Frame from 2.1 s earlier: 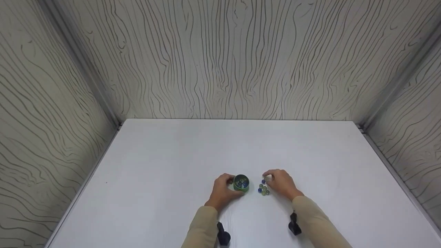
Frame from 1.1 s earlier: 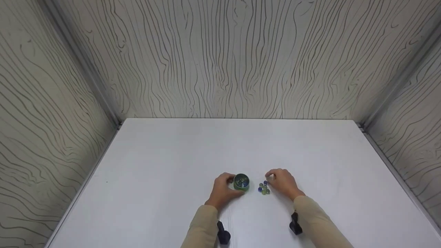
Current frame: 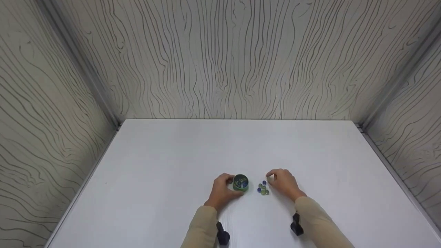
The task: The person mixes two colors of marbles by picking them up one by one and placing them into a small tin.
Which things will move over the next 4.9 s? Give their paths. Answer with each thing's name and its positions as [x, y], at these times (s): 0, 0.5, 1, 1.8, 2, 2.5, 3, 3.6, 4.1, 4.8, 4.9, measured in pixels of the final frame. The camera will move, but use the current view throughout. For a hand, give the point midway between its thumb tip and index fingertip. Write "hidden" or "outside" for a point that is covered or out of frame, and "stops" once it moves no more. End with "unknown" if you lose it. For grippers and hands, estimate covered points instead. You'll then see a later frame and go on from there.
clear greenish glass marble: [268, 178] [267, 179] [264, 179] [258, 179] [257, 179] [251, 178] [249, 178] [246, 179] [244, 179] hidden hidden
right hand: [273, 185] [272, 185] [268, 185] [262, 185] [261, 185] [255, 185] [253, 184] [250, 186] [248, 186] [252, 187] [252, 187]

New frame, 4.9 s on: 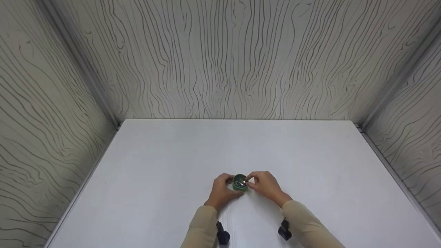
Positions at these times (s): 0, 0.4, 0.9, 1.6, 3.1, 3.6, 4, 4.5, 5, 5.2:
right hand: [251, 187] [253, 187] [259, 186] [267, 184] [272, 188] stops

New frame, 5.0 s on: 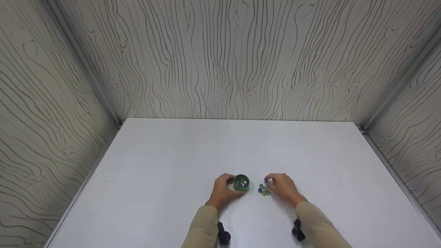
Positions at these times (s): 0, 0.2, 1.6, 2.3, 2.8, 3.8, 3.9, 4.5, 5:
blue glass marble: [266, 181] [266, 181] [259, 180] [255, 180] [253, 180] [246, 180] [246, 181] hidden hidden
right hand: [271, 188] [271, 188] [264, 186] [260, 186] [257, 187] [250, 188] [250, 188] [252, 189] [256, 189]

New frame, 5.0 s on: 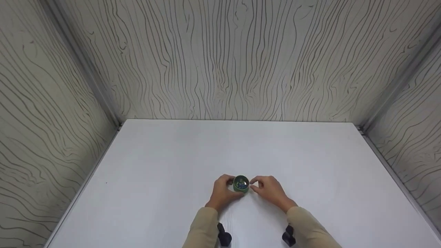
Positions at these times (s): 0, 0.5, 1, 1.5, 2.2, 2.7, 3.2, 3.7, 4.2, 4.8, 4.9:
green glass marble: hidden hidden hidden [264, 194] [264, 194] [264, 194] [264, 194] [262, 195] [258, 197] [249, 198] [249, 197]
right hand: [256, 190] [260, 191] [264, 190] [271, 191] [274, 197] stops

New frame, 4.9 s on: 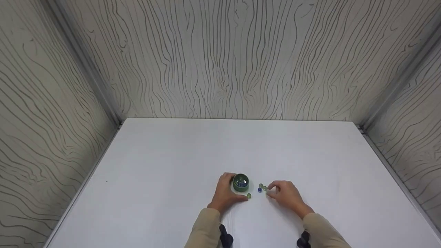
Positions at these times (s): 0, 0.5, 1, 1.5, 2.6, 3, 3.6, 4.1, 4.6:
green glass marble: [267, 191] [263, 188] [259, 184] [255, 183] [251, 181] [247, 180] [244, 179] hidden hidden
right hand: [273, 197] [268, 194] [264, 191] [260, 189] [255, 186] [252, 186] [249, 185] [252, 190] [255, 193]

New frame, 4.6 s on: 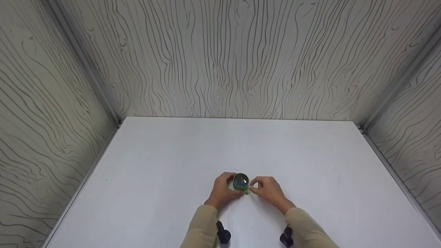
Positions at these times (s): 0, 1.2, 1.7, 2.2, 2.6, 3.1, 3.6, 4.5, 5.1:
green glass marble: [246, 192] [246, 192] [247, 191] [248, 192] [249, 191] [251, 191] [252, 190] [250, 184] [248, 180]

